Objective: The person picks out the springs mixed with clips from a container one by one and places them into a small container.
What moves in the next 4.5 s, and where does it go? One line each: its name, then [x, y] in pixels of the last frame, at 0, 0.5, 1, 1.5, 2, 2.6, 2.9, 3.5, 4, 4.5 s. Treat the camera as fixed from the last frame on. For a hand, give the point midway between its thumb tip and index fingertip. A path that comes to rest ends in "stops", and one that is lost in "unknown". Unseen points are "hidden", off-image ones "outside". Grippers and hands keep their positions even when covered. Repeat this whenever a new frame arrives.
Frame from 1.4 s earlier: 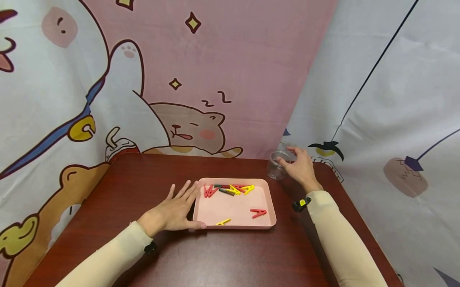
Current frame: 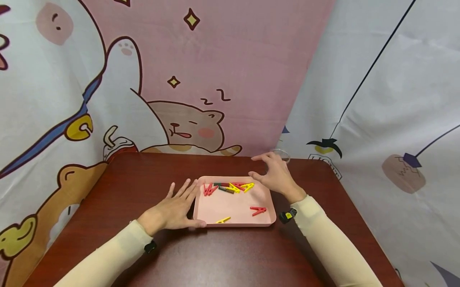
dark green spring: [222, 188] [222, 188] [222, 188] [222, 188] [221, 189] [221, 189] [225, 185] [225, 182] [230, 179] [238, 175]
right hand: [256, 168] [242, 182] [232, 189] [229, 192] [228, 192] [226, 190] [226, 188] [230, 185] [236, 182] [242, 178]

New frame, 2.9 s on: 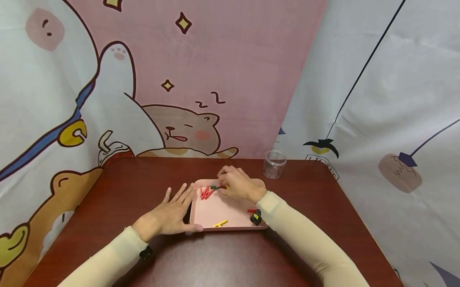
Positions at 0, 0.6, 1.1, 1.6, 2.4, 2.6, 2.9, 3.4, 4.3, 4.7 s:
dark green spring: [221, 187] [221, 185] [227, 181] [234, 177] [249, 171] [253, 168] [260, 164] [271, 158] [276, 159] hidden
right hand: [222, 191] [226, 188] [232, 184] [239, 181] [253, 174] [258, 171] [265, 166] [278, 160] [283, 160] [281, 158]

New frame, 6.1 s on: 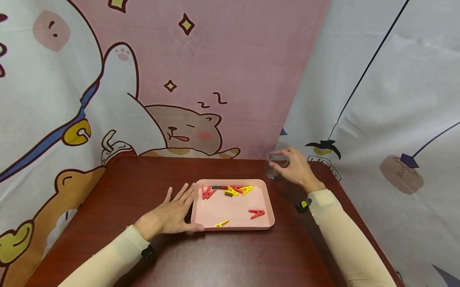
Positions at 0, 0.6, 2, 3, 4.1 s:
right hand: [278, 160] [269, 165] [247, 180] [235, 194] [231, 197]

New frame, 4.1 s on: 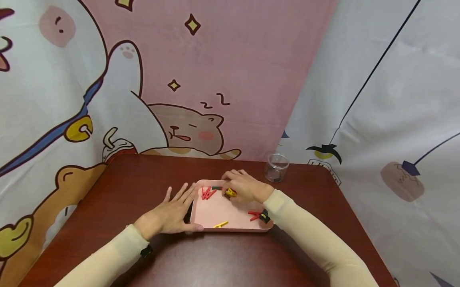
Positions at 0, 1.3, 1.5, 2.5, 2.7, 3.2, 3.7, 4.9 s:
olive brown spring: [228, 195] [239, 187] [239, 186] [259, 175] [263, 172] [271, 166] [275, 161] hidden
right hand: [232, 198] [242, 191] [245, 189] [265, 177] [269, 174] [276, 166] [281, 162] [283, 157]

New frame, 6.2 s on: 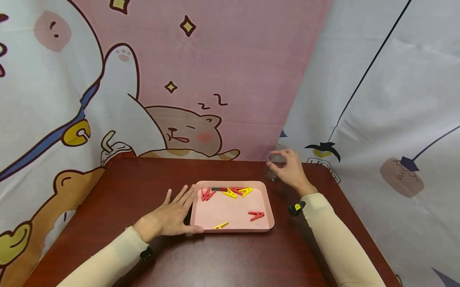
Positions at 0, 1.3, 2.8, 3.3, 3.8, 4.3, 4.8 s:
right hand: [275, 159] [246, 177] [221, 192] [224, 193] [227, 196] stops

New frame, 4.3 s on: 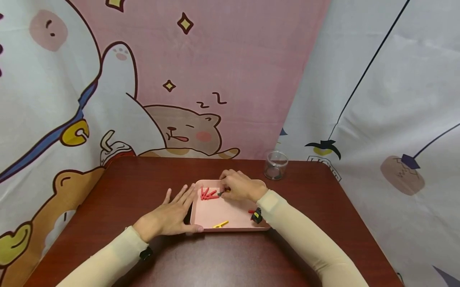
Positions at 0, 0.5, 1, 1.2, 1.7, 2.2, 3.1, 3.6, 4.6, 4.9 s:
dark green spring: [220, 194] [222, 192] [224, 190] [226, 190] [233, 185] [240, 183] [259, 169] [271, 162] [275, 161] [276, 160]
right hand: [227, 196] [229, 194] [231, 193] [233, 192] [240, 190] [247, 185] [265, 173] [278, 164] [282, 161] [282, 161]

